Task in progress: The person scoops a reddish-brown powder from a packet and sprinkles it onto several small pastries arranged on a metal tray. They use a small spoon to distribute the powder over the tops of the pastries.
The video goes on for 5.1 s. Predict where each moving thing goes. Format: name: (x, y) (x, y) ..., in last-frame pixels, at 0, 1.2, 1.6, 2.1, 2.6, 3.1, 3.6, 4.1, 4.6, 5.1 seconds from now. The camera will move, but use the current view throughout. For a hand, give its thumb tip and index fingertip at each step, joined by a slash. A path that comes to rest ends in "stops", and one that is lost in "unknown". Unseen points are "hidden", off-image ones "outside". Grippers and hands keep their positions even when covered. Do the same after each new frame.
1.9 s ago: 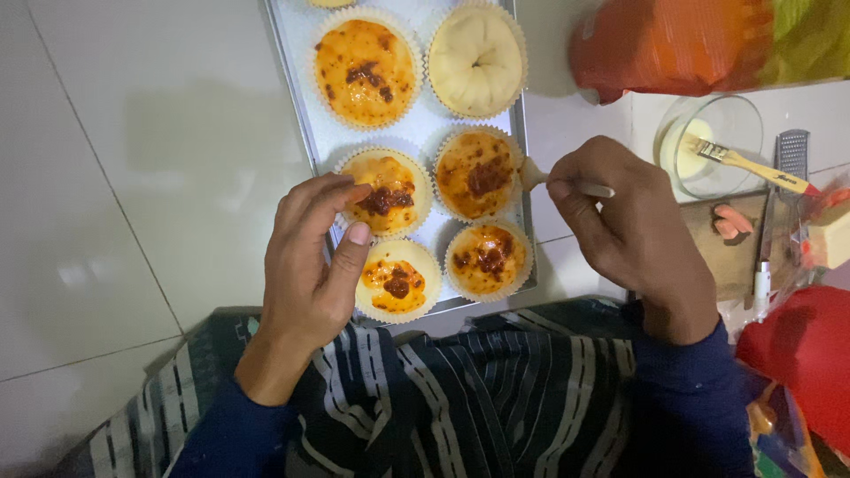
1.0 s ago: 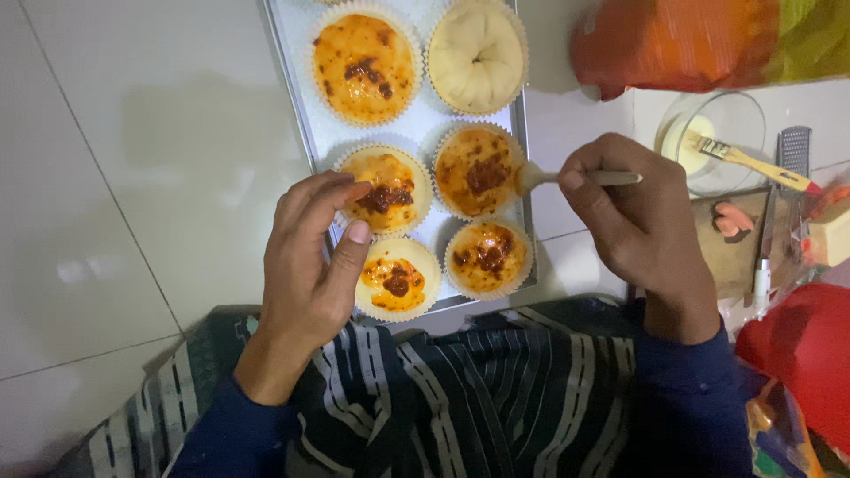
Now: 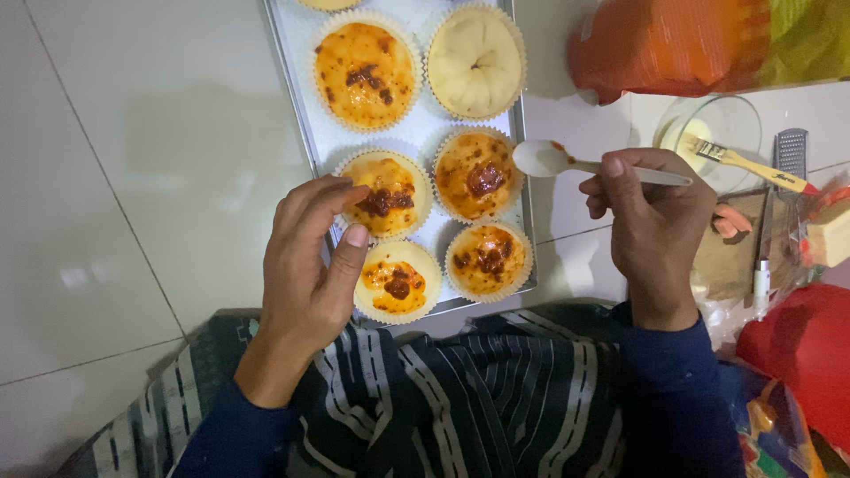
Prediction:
small white plastic spoon: (598, 167) (524, 181) (510, 182) (507, 193) (506, 221) (546, 199) (531, 191) (546, 209) (559, 183) (499, 197)
left hand: (356, 229)/(361, 191) (349, 230)/(361, 188) (349, 229)/(362, 186) (348, 230)/(360, 185) (347, 231)/(359, 186) (346, 230)/(359, 188) (346, 232)/(356, 187) (350, 234)/(360, 189) (338, 230)/(352, 185) (312, 221)/(335, 179)
right hand: (612, 155)/(608, 165) (525, 189)/(532, 188) (501, 175)/(504, 180) (496, 190)/(499, 198) (504, 218)/(498, 221) (555, 202)/(547, 205) (535, 193)/(530, 196) (546, 198)/(547, 205) (581, 157)/(575, 184) (520, 177)/(513, 193)

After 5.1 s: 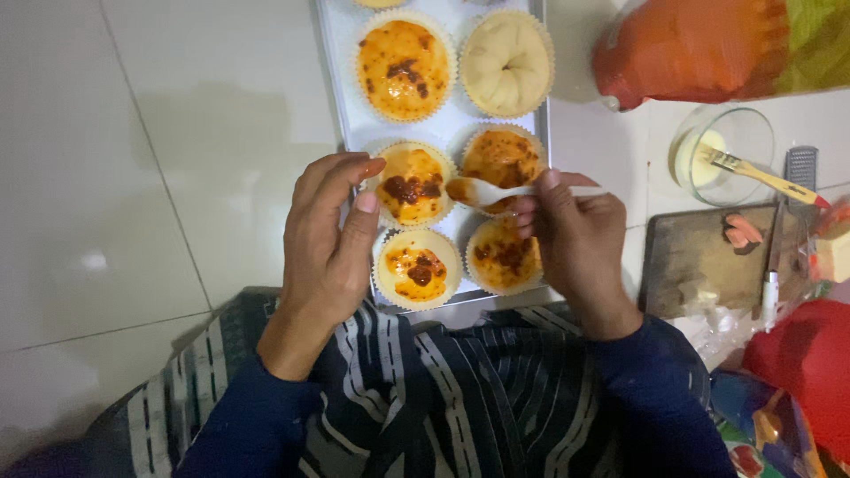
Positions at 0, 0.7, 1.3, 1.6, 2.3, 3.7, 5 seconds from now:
small white plastic spoon: (523, 191) (440, 231) (419, 231) (444, 232) (395, 237) (428, 182) (434, 213)
left hand: (362, 193)/(378, 161) (296, 173)/(336, 152) (303, 175)/(336, 147) (304, 175)/(338, 149) (306, 172)/(337, 148) (291, 168)/(332, 144) (298, 174)/(337, 149)
right hand: (545, 173)/(537, 189) (445, 242)/(440, 240) (423, 233)/(420, 235) (447, 239)/(440, 238) (407, 262)/(400, 261) (424, 182)/(431, 184) (440, 220)/(438, 214)

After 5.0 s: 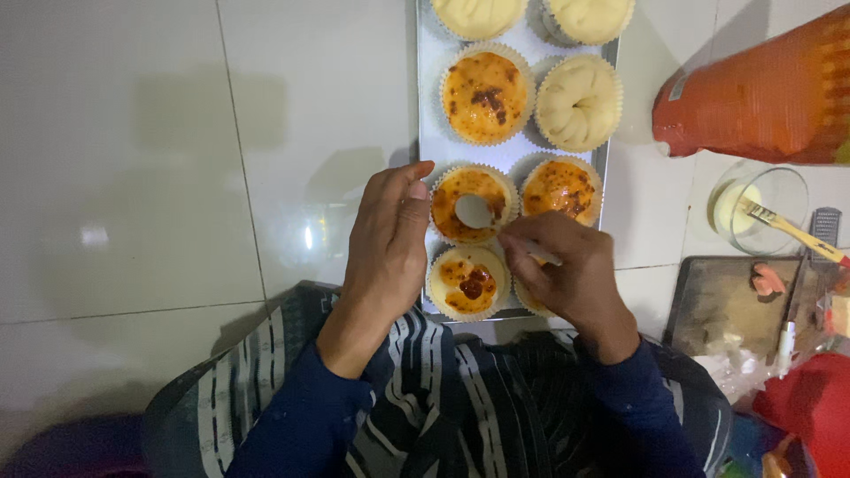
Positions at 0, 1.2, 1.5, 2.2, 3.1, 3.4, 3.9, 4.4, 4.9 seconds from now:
small white plastic spoon: (505, 232) (541, 232) (556, 223) (526, 233) (547, 223) (560, 211) (545, 214) (540, 237) (523, 237)
left hand: (413, 186)/(431, 164) (427, 199)/(422, 185) (437, 217)/(415, 192) (433, 193)/(422, 179) (428, 189)/(418, 166) stops
right hand: (510, 240)/(509, 235) (564, 243)/(549, 242) (564, 229)/(565, 224) (535, 241)/(532, 237) (564, 223)/(561, 220) (572, 219)/(571, 214) (562, 217)/(560, 212) (557, 240)/(553, 235) (543, 244)/(533, 238)

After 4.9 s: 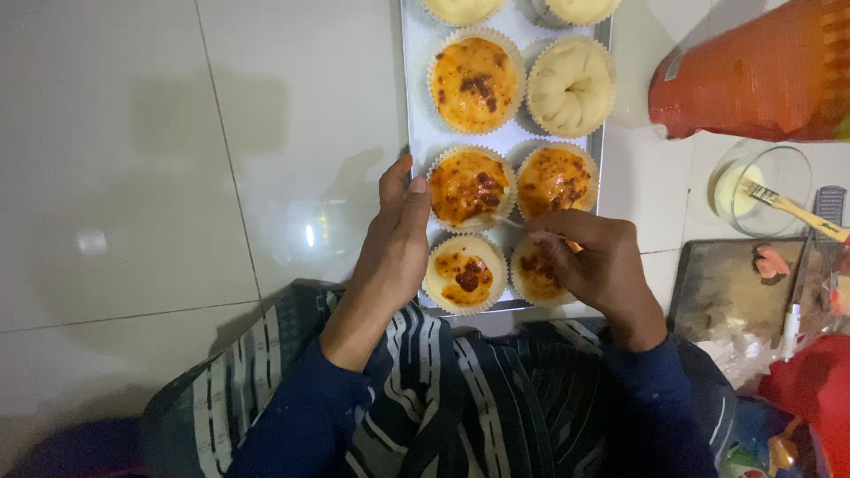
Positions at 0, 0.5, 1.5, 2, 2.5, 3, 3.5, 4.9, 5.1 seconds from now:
small white plastic spoon: (518, 227) (505, 225) (514, 234) (496, 240) (524, 235) (521, 228) (520, 216) (515, 301) (533, 287)
left hand: (413, 178)/(407, 156) (415, 176)/(407, 155) (419, 178)/(413, 158) (418, 180)/(413, 157) (419, 179)/(414, 157) (418, 180)/(413, 158) (420, 178)/(414, 158) (430, 185)/(421, 152) (428, 183)/(419, 151)
right hand: (539, 233)/(528, 227) (519, 240)/(508, 234) (525, 250)/(526, 244) (511, 260)/(508, 252) (528, 253)/(528, 252) (519, 245)/(522, 242) (521, 233)/(522, 225) (537, 311)/(529, 306) (547, 302)/(545, 291)

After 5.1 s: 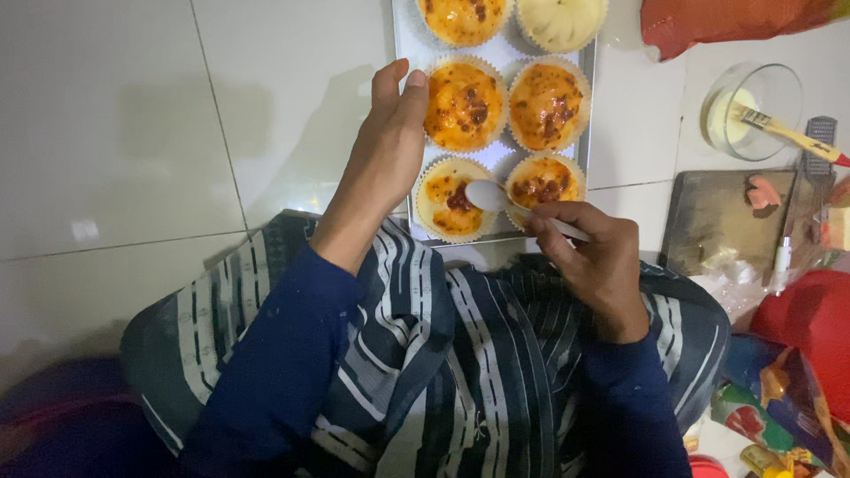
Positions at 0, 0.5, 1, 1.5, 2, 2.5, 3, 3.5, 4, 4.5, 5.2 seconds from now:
small white plastic spoon: (525, 211) (538, 187) (521, 152) (535, 119) (507, 130) (504, 230) (490, 217) (501, 223) (518, 226) (525, 224) (482, 229)
left hand: (413, 78)/(405, 65) (411, 74)/(405, 64) (408, 73)/(406, 64) (403, 70)/(403, 63) (401, 67)/(401, 60) (423, 117)/(408, 120) (417, 124)/(412, 135) (405, 88)/(417, 117) (413, 93)/(415, 111) (415, 95)/(417, 105) (414, 93)/(415, 100)
right hand: (538, 224)/(536, 215) (558, 184)/(553, 196) (537, 151)/(525, 166) (559, 114)/(549, 130) (528, 126)/(511, 146) (515, 244)/(515, 237) (504, 233)/(500, 228) (512, 244)/(514, 234) (533, 240)/(529, 231) (542, 234)/(539, 232) (495, 252)/(496, 239)

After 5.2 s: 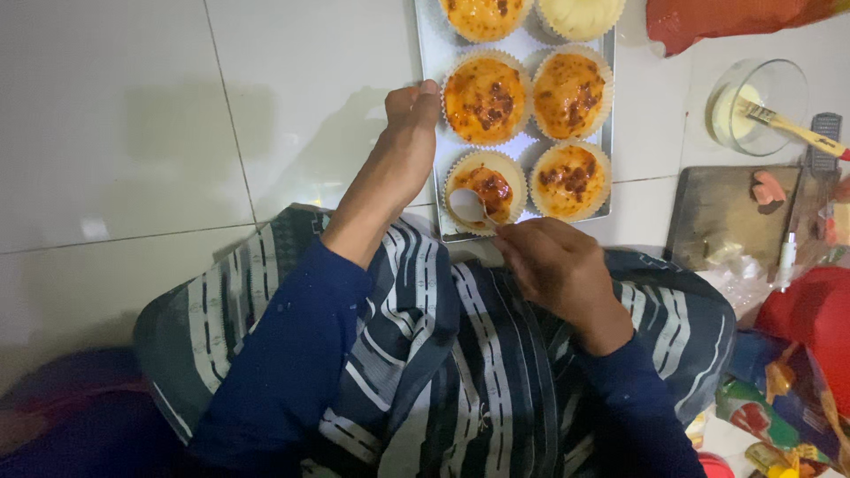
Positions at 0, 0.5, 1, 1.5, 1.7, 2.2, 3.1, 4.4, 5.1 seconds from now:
small white plastic spoon: (490, 223) (495, 214) (549, 226) (524, 225) (542, 207) (540, 205) (506, 192) (507, 220) (533, 228)
right hand: (503, 246)/(504, 233) (502, 235)/(504, 220) (564, 244)/(559, 233) (554, 247)/(543, 235) (563, 230)/(551, 222) (557, 216)/(558, 209) (513, 201)/(515, 198) (518, 236)/(511, 236) (551, 247)/(541, 240)

